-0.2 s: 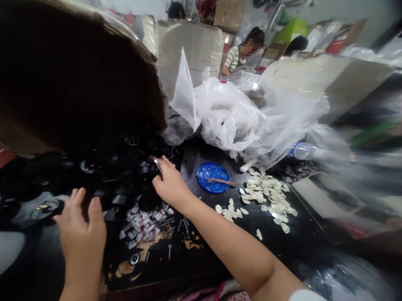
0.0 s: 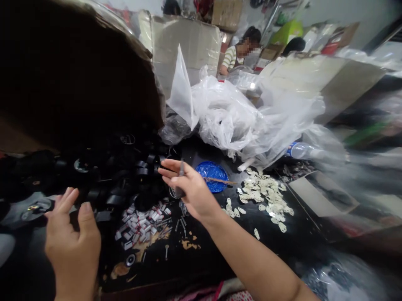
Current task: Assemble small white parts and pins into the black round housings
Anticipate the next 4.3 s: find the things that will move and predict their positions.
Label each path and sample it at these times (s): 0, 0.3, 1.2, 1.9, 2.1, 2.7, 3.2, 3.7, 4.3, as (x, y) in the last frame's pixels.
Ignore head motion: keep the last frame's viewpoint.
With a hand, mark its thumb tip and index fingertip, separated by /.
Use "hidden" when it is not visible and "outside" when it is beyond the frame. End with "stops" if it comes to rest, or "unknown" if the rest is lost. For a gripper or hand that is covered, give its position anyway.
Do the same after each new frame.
small dark-handled screwdriver: (180, 182) (206, 190) (208, 228) (195, 231) (185, 225) (181, 229) (184, 240) (177, 220) (190, 227)
black round housing: hidden (175, 192) (176, 189) (173, 239) (167, 240) (150, 241) (152, 254) (152, 227) (152, 231)
small white part with red band: hidden hidden hidden hidden hidden (171, 229) (171, 242) hidden hidden
left hand: (92, 205)/(76, 189) (148, 214)/(148, 195) (179, 197)/(176, 180) (169, 251)/(170, 231) unknown
right hand: (171, 180)/(164, 163) (203, 185)/(198, 171) (197, 234)/(190, 231) (182, 243)/(178, 232) (174, 230)/(170, 226) (169, 235)/(172, 234) (173, 248)/(172, 246) (180, 222)/(181, 220) (180, 227)/(178, 229)

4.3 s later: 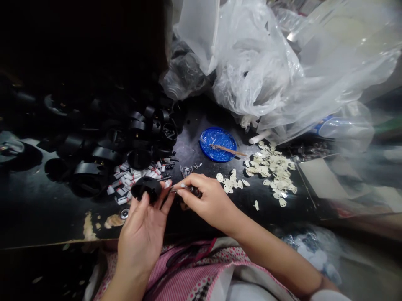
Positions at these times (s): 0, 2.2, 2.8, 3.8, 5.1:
small dark-handled screwdriver: (190, 191) (236, 156) (217, 182) (196, 179) (201, 201)
black round housing: (146, 190) (174, 192) (178, 196) (167, 199) (169, 206)
small white part with red band: hidden (218, 157) (192, 186) hidden hidden
left hand: (147, 191)/(152, 185) (173, 189)/(171, 180) (177, 191)/(179, 185) (166, 196)/(166, 190) (164, 201)/(167, 192)
right hand: (179, 190)/(176, 192) (222, 156)/(224, 159) (196, 184)/(198, 184) (191, 179)/(193, 179) (181, 201)/(180, 201)

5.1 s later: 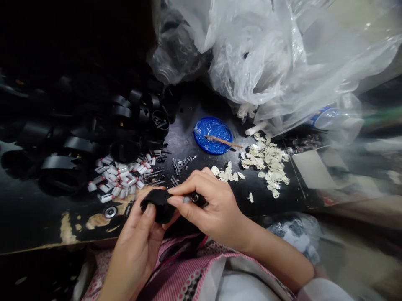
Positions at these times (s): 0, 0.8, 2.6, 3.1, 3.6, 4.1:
small dark-handled screwdriver: (194, 199) (195, 203) (194, 211) (174, 185) (173, 187) (183, 198)
black round housing: (158, 205) (157, 205) (156, 212) (141, 203) (140, 202) (150, 200)
left hand: (152, 200)/(156, 189) (153, 195)/(157, 188) (155, 212)/(158, 198) (140, 201)/(146, 195) (139, 201)/(145, 194) (153, 198)/(154, 192)
right hand: (171, 200)/(170, 200) (180, 209)/(172, 197) (181, 223)/(179, 224) (175, 188)/(179, 189) (172, 190)/(178, 190) (172, 199)/(175, 201)

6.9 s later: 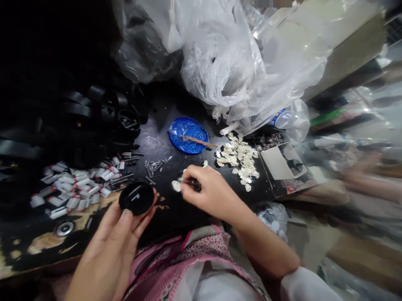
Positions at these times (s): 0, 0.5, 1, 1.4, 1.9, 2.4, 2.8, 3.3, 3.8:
small dark-handled screwdriver: (191, 182) (151, 209) (149, 209) (159, 219) (143, 214) (128, 214) (126, 207) (124, 173) (136, 196)
black round housing: (137, 198) (123, 195) (133, 199) (136, 210) hidden hidden hidden hidden hidden
black round housing: (14, 182) (14, 182) (14, 182) (14, 182) (14, 182) outside (101, 218) (61, 221) (84, 211)
flat cream plastic piece: (177, 186) (142, 203) (138, 202) (140, 209) hidden hidden hidden hidden hidden
left hand: (134, 201)/(134, 190) (116, 202)/(125, 190) (129, 208)/(130, 195) (138, 203)/(135, 194) unknown
right hand: (185, 184)/(187, 187) (148, 208)/(144, 209) (148, 204)/(141, 206) (147, 214)/(146, 217) (121, 225)/(108, 231) (104, 233)/(98, 229) (97, 223)/(100, 216) (112, 178)/(117, 175) (115, 213)/(110, 207)

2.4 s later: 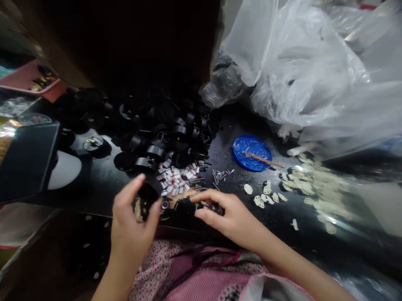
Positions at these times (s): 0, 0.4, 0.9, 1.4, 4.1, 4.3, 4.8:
small dark-handled screwdriver: (210, 206) (208, 200) (200, 174) (213, 194) (276, 168) (257, 178) (249, 191)
black round housing: (146, 201) (186, 203) (167, 196) (180, 194) hidden (213, 193) (210, 197)
small white part with red band: hidden hidden hidden (199, 197) (252, 165) (235, 179) (225, 189)
left hand: (155, 196)/(132, 171) (182, 209)/(183, 197) (168, 198)/(166, 191) (183, 193)/(184, 183) unknown
right hand: (198, 213)/(192, 210) (192, 205)/(191, 201) (194, 176)/(195, 175) (200, 202)/(196, 196) (256, 164)/(257, 168) (242, 176)/(243, 180) (228, 192)/(230, 192)

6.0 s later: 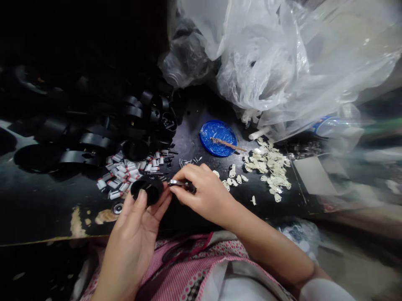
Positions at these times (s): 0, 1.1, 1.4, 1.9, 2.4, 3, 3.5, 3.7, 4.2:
small dark-handled screwdriver: (184, 185) (195, 195) (194, 197) (196, 195) (190, 200) (184, 201) (209, 176) (188, 167) (189, 187)
black round housing: (147, 190) (155, 200) (157, 203) (161, 209) (155, 201) (156, 203) (153, 194) (159, 193) (156, 187)
right hand: (172, 187)/(174, 186) (176, 196)/(175, 194) (174, 199)/(170, 194) (173, 210)/(178, 203) (184, 207)/(173, 193) (176, 212)/(178, 204) (197, 179)/(193, 181) (188, 169)/(190, 170) (179, 187)/(180, 188)

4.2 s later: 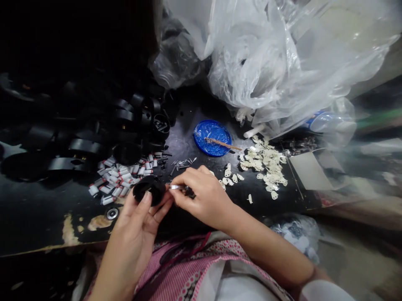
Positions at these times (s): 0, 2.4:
small dark-handled screwdriver: (182, 189) (210, 185)
black round housing: (149, 191) (163, 189)
left hand: (153, 189)/(154, 180) (158, 195)/(156, 182)
right hand: (172, 189)/(173, 190) (200, 185)/(203, 184)

